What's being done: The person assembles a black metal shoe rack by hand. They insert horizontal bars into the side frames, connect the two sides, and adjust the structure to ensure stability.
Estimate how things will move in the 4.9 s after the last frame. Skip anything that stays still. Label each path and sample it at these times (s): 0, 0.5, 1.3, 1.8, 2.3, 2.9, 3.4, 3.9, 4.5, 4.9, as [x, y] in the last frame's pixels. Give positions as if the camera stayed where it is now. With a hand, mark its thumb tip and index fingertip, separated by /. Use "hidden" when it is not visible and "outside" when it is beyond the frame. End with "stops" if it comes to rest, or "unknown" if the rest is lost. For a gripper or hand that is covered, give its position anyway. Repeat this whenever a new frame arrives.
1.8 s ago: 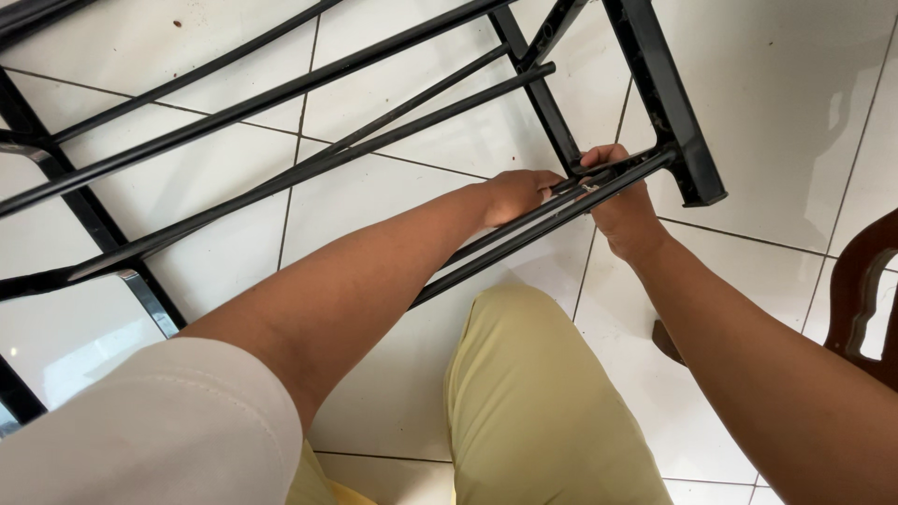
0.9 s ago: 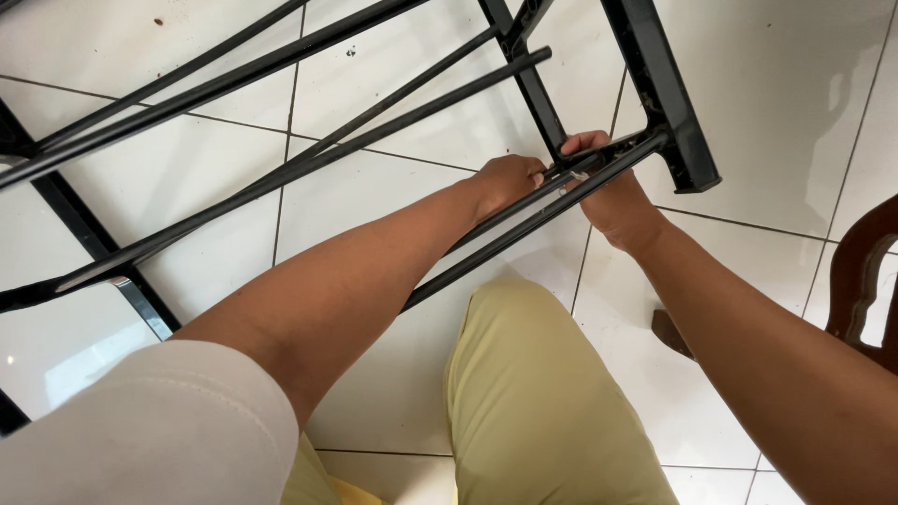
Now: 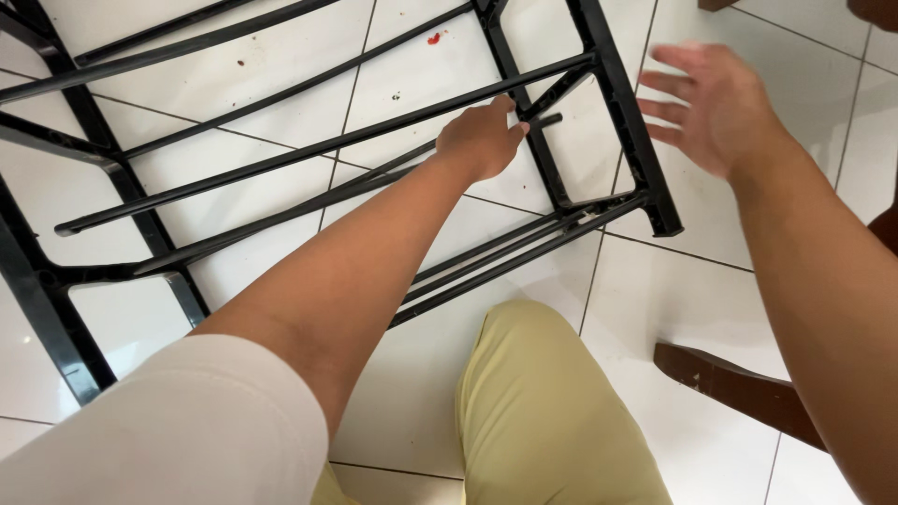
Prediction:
black shoe rack frame: [330, 119] [327, 107] [330, 107] [332, 112] [337, 111] [333, 113] [315, 198] stops
black metal rod: [344, 192] [344, 183] [342, 180] [332, 182] [332, 182] [309, 206] [314, 283] [324, 334] outside outside
black arched side frame: [561, 84] [561, 75] [564, 65] [562, 64] [561, 61] [558, 59] [557, 32] stops
left hand: [525, 121]/[511, 106] [518, 119]/[523, 100] [566, 79]/[548, 93] [544, 86]/[541, 86] [546, 80]/[526, 105] [515, 100]/[508, 117] [482, 218]/[481, 218] [508, 334]/[472, 271] [437, 317]/[408, 248] [399, 290]/[391, 246]
right hand: [692, 54]/[656, 54] [594, 78]/[574, 52] [592, 74]/[565, 57] [595, 71]/[561, 54] [592, 67]/[561, 50] [592, 59]/[575, 36] [499, 228]/[458, 197] [499, 363]/[550, 344] outside outside

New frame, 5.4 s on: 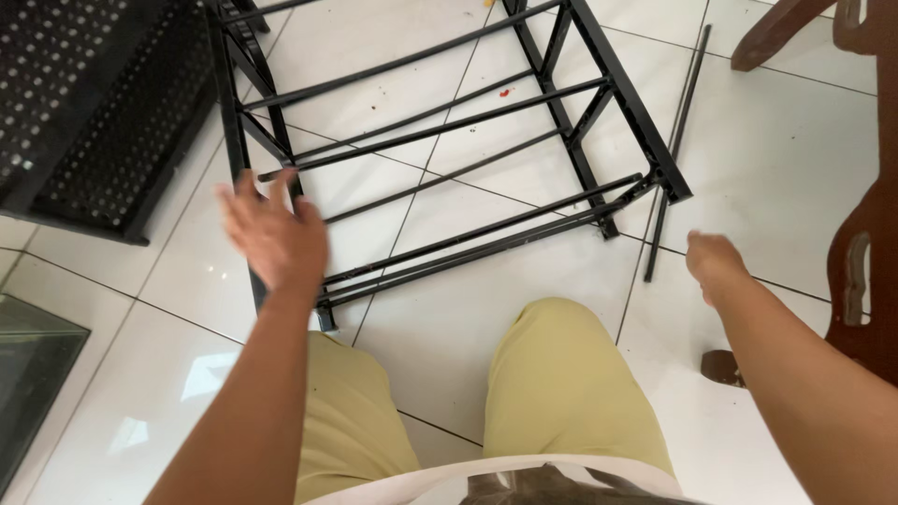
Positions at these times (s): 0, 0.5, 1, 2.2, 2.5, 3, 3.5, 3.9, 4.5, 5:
black shoe rack frame: [428, 119] [417, 119] [416, 93] [409, 105] [449, 134] [429, 139] [421, 145] [414, 134] [419, 137] [409, 133]
black metal rod: [470, 234] [458, 239] [458, 219] [440, 190] [452, 227] [469, 234] [455, 214] stops
black metal rod: [400, 60] [381, 60] hidden hidden hidden hidden hidden hidden hidden hidden
black arched side frame: [582, 77] [571, 81] [598, 55] [665, 55] [689, 113] [594, 170] [569, 159] [562, 146] [564, 157] [563, 159]
left hand: [305, 208]/[287, 177] [263, 212]/[271, 229] [238, 172]/[245, 196] [244, 229]/[215, 220] [251, 220]/[246, 213] [272, 220]/[266, 228] [263, 208]/[270, 227] [260, 205]/[272, 232] [264, 208]/[273, 231] [271, 234]/[274, 223]
right hand: [696, 230]/[697, 250] [636, 158]/[647, 168] [640, 130]/[649, 127] [622, 198]/[640, 193] [469, 225]/[470, 227] [374, 247]/[371, 227] [359, 221]/[351, 212] [361, 220]/[350, 211] [360, 218]/[352, 210] [349, 218]/[348, 213]

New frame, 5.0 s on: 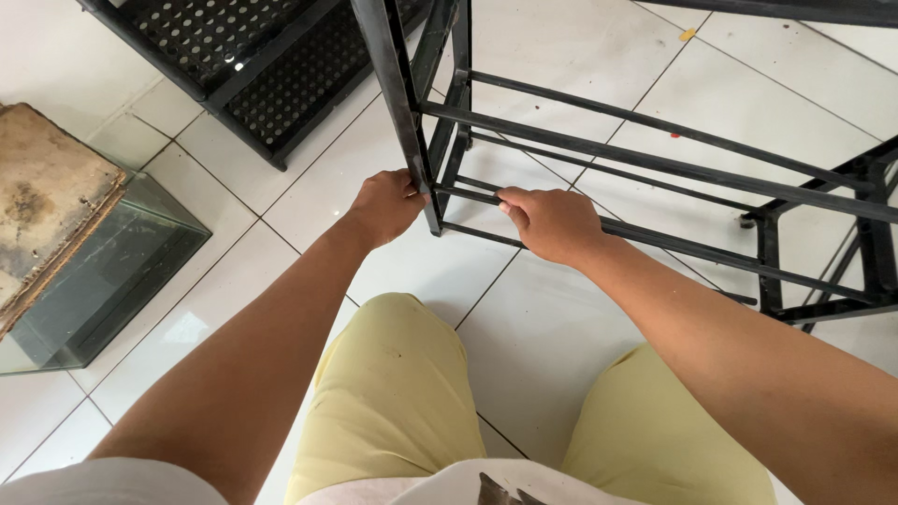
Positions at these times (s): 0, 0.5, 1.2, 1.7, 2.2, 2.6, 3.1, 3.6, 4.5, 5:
black shoe rack frame: [638, 147] [629, 153] [721, 173] [721, 173] [680, 159] [683, 147] [661, 134] [629, 130] [629, 130] [602, 129]
black metal rod: [638, 238] [638, 239] [666, 255] [666, 255] [602, 227] [594, 218] [569, 204] [577, 197] [577, 197] [601, 223]
black arched side frame: [863, 238] [831, 246] outside outside outside outside outside [878, 152] [878, 152] [803, 199]
left hand: [423, 197]/[423, 186] [419, 202]/[420, 183] [445, 237]/[411, 198] [666, 278]/[672, 247] [794, 279]/[792, 260] [792, 277]/[785, 274] [767, 264]/[744, 260] [620, 240]/[652, 209] [400, 185]/[362, 172] [412, 150]/[395, 143]
right hand: [507, 207]/[501, 201] [503, 205]/[496, 212] [585, 261]/[581, 227] [857, 336]/outside [841, 306]/[841, 297] [852, 296]/[845, 287] [821, 277]/[818, 268] [799, 354]/[794, 337] [597, 247]/[599, 247] [430, 188]/[431, 174]

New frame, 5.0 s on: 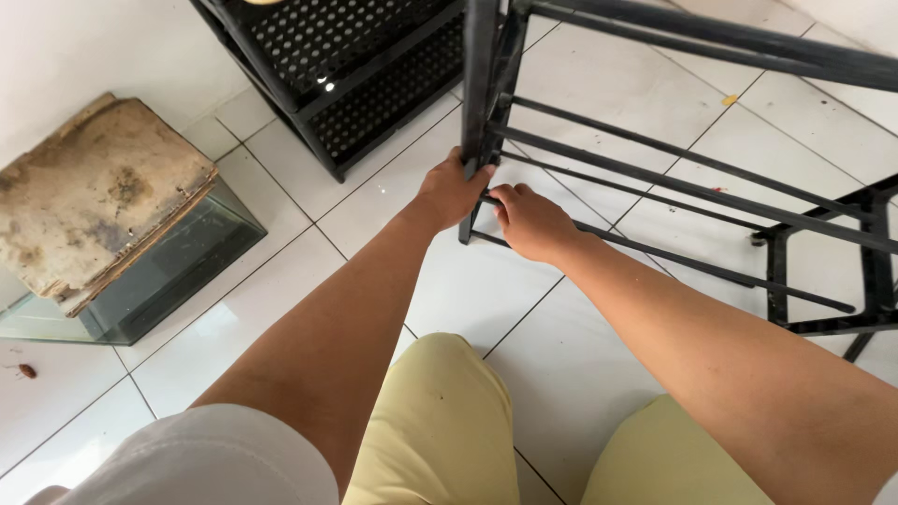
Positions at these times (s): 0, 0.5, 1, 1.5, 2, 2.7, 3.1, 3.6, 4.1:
black shoe rack frame: [673, 168] [654, 151] [664, 157] [669, 170] [638, 196] [590, 183] [546, 135] [554, 153] [535, 139]
black metal rod: [659, 255] [659, 243] [665, 249] [692, 329] [760, 367] [813, 355] [779, 290] [732, 300] [732, 309]
black arched side frame: [863, 252] [805, 242] [817, 255] [858, 249] [888, 244] [835, 175] [711, 105] [761, 139] [745, 127]
left hand: [493, 170]/[472, 162] [490, 187]/[472, 181] [491, 197]/[476, 181] [481, 194]/[463, 173] [412, 248]/[392, 231] [405, 257]/[390, 276] [401, 229]/[391, 249] [430, 239]/[404, 268] [420, 246]/[375, 240]
right hand: [502, 206]/[501, 193] [482, 197]/[497, 222] [492, 210]/[493, 211] [561, 254]/[563, 275] [691, 222]/[679, 222] [783, 300]/[777, 308] [746, 156]/[731, 155] [640, 320]/[630, 311] [733, 214]/[782, 183]

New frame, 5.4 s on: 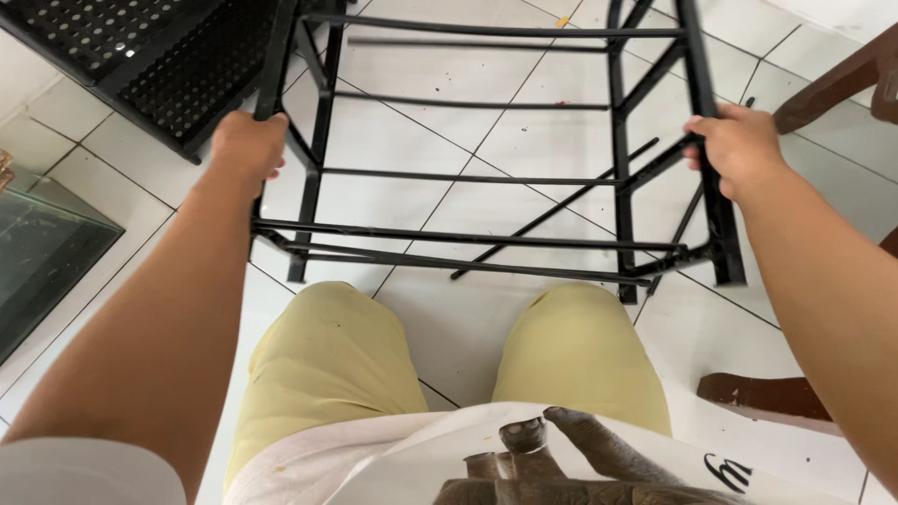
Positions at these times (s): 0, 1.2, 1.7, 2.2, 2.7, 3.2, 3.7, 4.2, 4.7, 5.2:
black shoe rack frame: [484, 140] [461, 146] [477, 129] [474, 152] [468, 149] [467, 145] [476, 150] [459, 149] [483, 144] [498, 172]
black metal rod: [498, 31] [461, 70] outside [477, 28] [478, 29] [478, 26] [481, 38] [469, 71] [491, 74] [507, 117]
black arched side frame: [659, 119] [616, 129] [678, 116] [678, 142] [661, 142] [673, 139] [680, 147] [623, 143] [642, 129] [636, 168]
left hand: [280, 114]/[277, 142] [454, 251]/[441, 252] [430, 194]/[417, 193] [448, 221]/[434, 219] [444, 222]/[419, 214] [500, 303]/[507, 280] [515, 256]/[502, 258] [288, 158]/[238, 122] [312, 211]/[291, 206] [386, 113]/[376, 71]
right hand: [694, 119]/[690, 121] [657, 227]/[634, 246] [804, 101]/[738, 145] [823, 175]/[741, 196] [628, 283]/[629, 272] [662, 253]/[663, 263] [669, 257]/[670, 259] [723, 217]/[698, 227] [595, 140]/[617, 101] [608, 117]/[616, 110]

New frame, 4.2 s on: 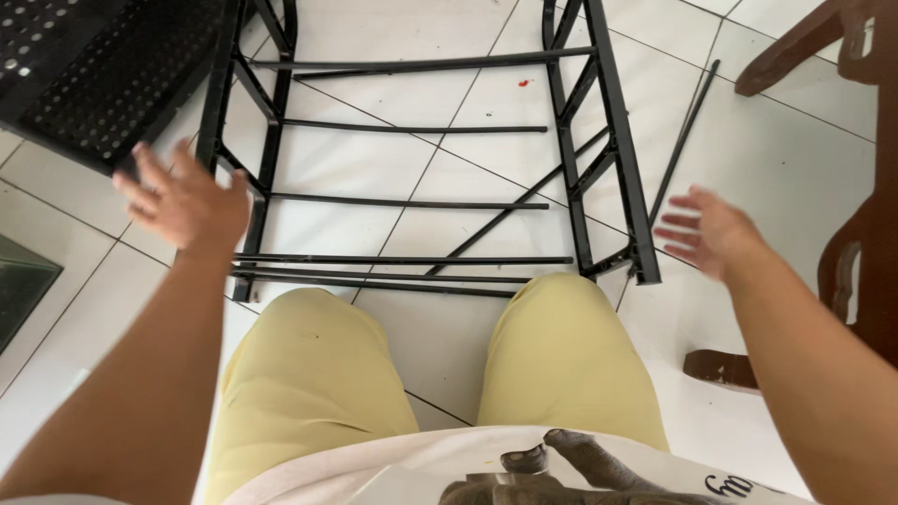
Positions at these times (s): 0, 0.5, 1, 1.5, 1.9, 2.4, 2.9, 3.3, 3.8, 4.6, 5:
black shoe rack frame: [421, 147] [445, 141] [468, 166] [414, 146] [405, 141] [399, 137] [403, 142] [399, 143] [399, 165] [364, 172] [364, 172]
black metal rod: [421, 65] [445, 66] [472, 107] [414, 119] [395, 123] [404, 92] [403, 92] [408, 88] [420, 107] [467, 90] [418, 145]
black arched side frame: [589, 126] [606, 110] [606, 148] [578, 155] [578, 165] [574, 159] [570, 182] [571, 191] [580, 211] [647, 165] [647, 165]
left hand: [238, 176]/[178, 142] [270, 230]/[248, 225] [338, 118]/[323, 73] [567, 101]/[564, 82] [580, 93]/[558, 107] [535, 23]/[535, 19] [555, 71]/[547, 72] [550, 69]/[543, 72] [573, 100]/[554, 108] [523, 107]/[542, 82] [535, 163]/[525, 151]
right hand: [695, 195]/[671, 205] [558, 127]/[577, 83] [572, 100]/[581, 91] [584, 114]/[602, 78] [578, 111]/[594, 85] [569, 119]/[585, 99] [573, 131]/[595, 105] [573, 139]/[585, 128] [593, 88]/[582, 129] [572, 68]/[569, 92] [542, 95]/[521, 143]

